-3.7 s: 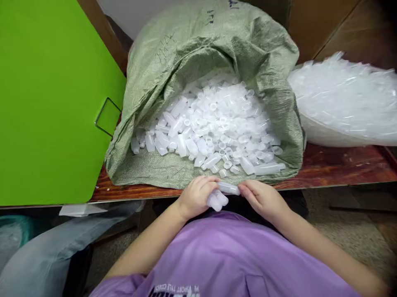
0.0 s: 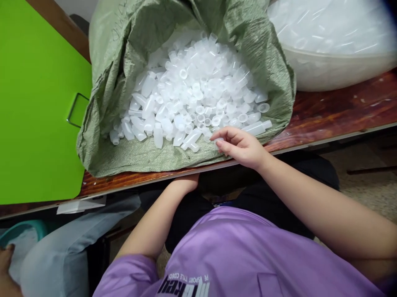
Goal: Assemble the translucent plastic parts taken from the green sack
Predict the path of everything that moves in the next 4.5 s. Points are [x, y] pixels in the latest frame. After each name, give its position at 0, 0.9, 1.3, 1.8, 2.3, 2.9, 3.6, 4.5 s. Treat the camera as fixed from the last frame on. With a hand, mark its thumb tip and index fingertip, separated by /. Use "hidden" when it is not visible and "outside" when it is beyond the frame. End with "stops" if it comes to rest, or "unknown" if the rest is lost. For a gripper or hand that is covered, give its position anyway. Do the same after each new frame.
green woven sack with a narrow opening: hidden hidden hidden hidden [217, 231] [223, 262] outside [247, 241]
right hand: [217, 144]/[212, 142] [215, 149]/[212, 146] [214, 152]/[211, 148] [214, 151]/[212, 149] [212, 150]/[211, 148] stops

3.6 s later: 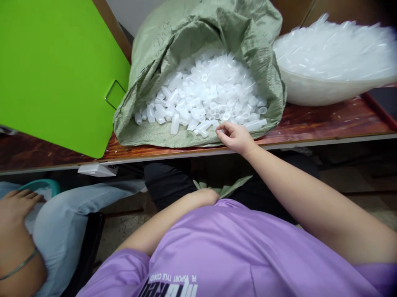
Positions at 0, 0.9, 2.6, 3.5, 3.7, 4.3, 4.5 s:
translucent plastic bottle: [202, 127] [202, 127] [202, 127] [201, 127] [194, 126] [208, 162] [208, 170]
translucent plastic cap: [221, 132] [221, 131] [222, 130] [216, 139] [216, 138] [219, 158] [224, 167]
green woven sack with a narrow opening: [226, 188] [233, 186] [214, 174] stops
left hand: [218, 207]/[217, 207] [215, 198]/[211, 195] unknown
right hand: [218, 134]/[218, 134] [218, 134]/[218, 134] [221, 137]/[217, 127] [217, 144]/[216, 137] [217, 143]/[215, 135] [223, 165]/[216, 155] [228, 173]/[219, 164]

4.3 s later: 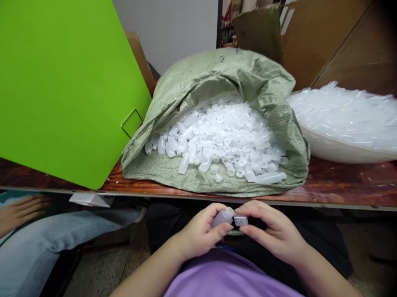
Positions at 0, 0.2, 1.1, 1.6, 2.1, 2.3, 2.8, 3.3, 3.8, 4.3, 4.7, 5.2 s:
translucent plastic bottle: [223, 217] [224, 229] [226, 235] [224, 241] [226, 241] [226, 228] hidden hidden hidden hidden hidden hidden
translucent plastic cap: [241, 220] [244, 231] [237, 234] [233, 241] [232, 241] [230, 228] hidden hidden hidden hidden hidden hidden
translucent plastic bottle: [184, 163] [184, 163] [184, 163] [184, 163] [184, 163] [184, 163] [184, 163] [195, 187] [212, 221] [221, 224] [224, 229] [226, 231]
translucent plastic cap: [218, 177] [218, 177] [218, 177] [218, 177] [218, 177] [218, 177] [220, 176] [223, 185] [226, 205] [228, 225] [230, 230] [233, 233]
left hand: [229, 226]/[229, 216] [236, 249]/[235, 235] [225, 247]/[227, 243] [224, 253]/[227, 250] [225, 250]/[225, 250] [225, 234]/[224, 229] [201, 181]/[201, 180] [180, 169]/[179, 165] [215, 230]/[212, 231] [224, 232]/[219, 230] [230, 241]/[223, 236] [232, 251]/[227, 246]
right hand: [246, 230]/[238, 217] [250, 239]/[238, 226] [237, 227]/[240, 241] [234, 243]/[230, 239] [229, 235]/[232, 244] [230, 224]/[231, 226] [219, 181]/[223, 176] [221, 190]/[220, 181] [229, 232]/[215, 230] [230, 231]/[224, 222] [229, 229]/[228, 232] [228, 236]/[230, 234]

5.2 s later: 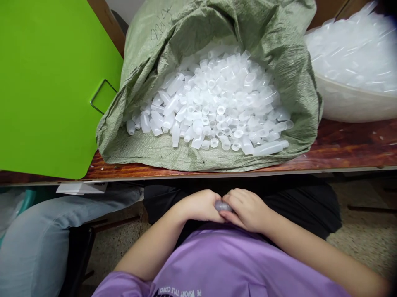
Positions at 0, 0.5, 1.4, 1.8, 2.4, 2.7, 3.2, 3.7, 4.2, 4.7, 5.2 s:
translucent plastic bottle: [220, 206] [221, 189] hidden hidden hidden hidden hidden hidden hidden hidden hidden
translucent plastic bottle: [176, 134] [176, 134] [190, 151] [211, 190] [220, 195] [221, 196] [224, 194] hidden hidden hidden hidden
translucent plastic cap: [226, 145] [226, 145] [222, 168] [226, 193] [233, 196] [234, 197] [234, 196] hidden hidden hidden hidden
translucent plastic bottle: [197, 141] [197, 141] [197, 141] [197, 141] [197, 141] [197, 141] [197, 141] [197, 141] [190, 134] [179, 147] [201, 161]
translucent plastic cap: hidden hidden hidden hidden hidden hidden hidden hidden hidden [206, 150] [211, 160]
left hand: [226, 224]/[221, 219] [230, 215]/[223, 193] [197, 156]/[182, 135] [213, 180]/[206, 188] [220, 183]/[219, 198] [222, 183]/[219, 200] [224, 184]/[223, 197] [222, 196]/[227, 190] [191, 140]/[189, 135] [181, 159]/[176, 146] [199, 165]/[201, 155]
right hand: [222, 211]/[224, 207] [233, 181]/[232, 176] [219, 176]/[217, 157] [231, 204]/[224, 208] [234, 201]/[231, 193] [233, 201]/[231, 199] [232, 197]/[231, 195] [236, 182]/[228, 177] [203, 148]/[208, 144] [207, 157]/[204, 146] [210, 168]/[204, 157]

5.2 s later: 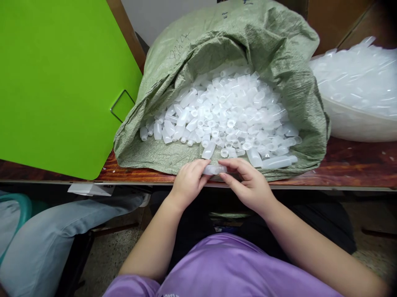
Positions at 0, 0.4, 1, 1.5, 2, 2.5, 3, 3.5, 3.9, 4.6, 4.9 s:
translucent plastic bottle: [211, 170] [214, 200] [220, 219] [224, 216] [225, 216] [228, 206] hidden hidden hidden hidden hidden
translucent plastic cap: [223, 169] [224, 200] [233, 220] [235, 215] [236, 216] [234, 201] hidden hidden hidden hidden hidden
translucent plastic bottle: [208, 150] [208, 150] [208, 150] [208, 150] [208, 150] [208, 150] [210, 155] [213, 160] [222, 208] [225, 219] [228, 217]
translucent plastic cap: hidden hidden hidden hidden hidden hidden hidden [236, 164] [231, 209] [236, 217] [239, 217]
left hand: [209, 174]/[211, 164] [229, 215]/[210, 205] [220, 240]/[218, 235] [224, 228]/[223, 227] [225, 231]/[224, 229] [236, 229]/[226, 212] [219, 156]/[214, 154] [206, 168]/[207, 162] [219, 217]/[220, 218] [216, 228]/[226, 229] [220, 227]/[227, 225]
right hand: [222, 178]/[217, 166] [240, 208]/[223, 203] [235, 223]/[234, 225] [239, 218]/[234, 214] [237, 224]/[232, 217] [242, 213]/[238, 202] [242, 165]/[236, 158] [235, 171]/[235, 160] [248, 223]/[231, 221] [242, 229]/[228, 223] [239, 216]/[233, 217]

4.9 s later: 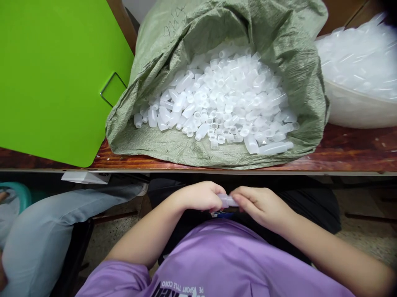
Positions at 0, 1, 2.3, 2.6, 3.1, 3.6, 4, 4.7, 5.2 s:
translucent plastic bottle: [251, 144] [251, 144] hidden hidden [246, 172] [230, 199] [230, 195] [231, 197] [228, 191]
translucent plastic cap: hidden hidden hidden [275, 137] [263, 168] [253, 201] [247, 195] [241, 198] [239, 191]
left hand: [215, 210]/[222, 208] [229, 203]/[224, 201] [247, 145]/[242, 137] [243, 146]/[239, 143] [243, 174]/[249, 167] [238, 183]/[238, 212] [235, 180]/[227, 204] [236, 182]/[224, 204] [230, 180]/[222, 200]
right hand: [234, 199]/[228, 201] [232, 197]/[229, 194] [289, 136]/[281, 126] [268, 147]/[273, 128] [266, 175]/[257, 162] [258, 211]/[246, 202] [250, 201]/[244, 192] [242, 200]/[241, 201] [239, 194]/[234, 186]

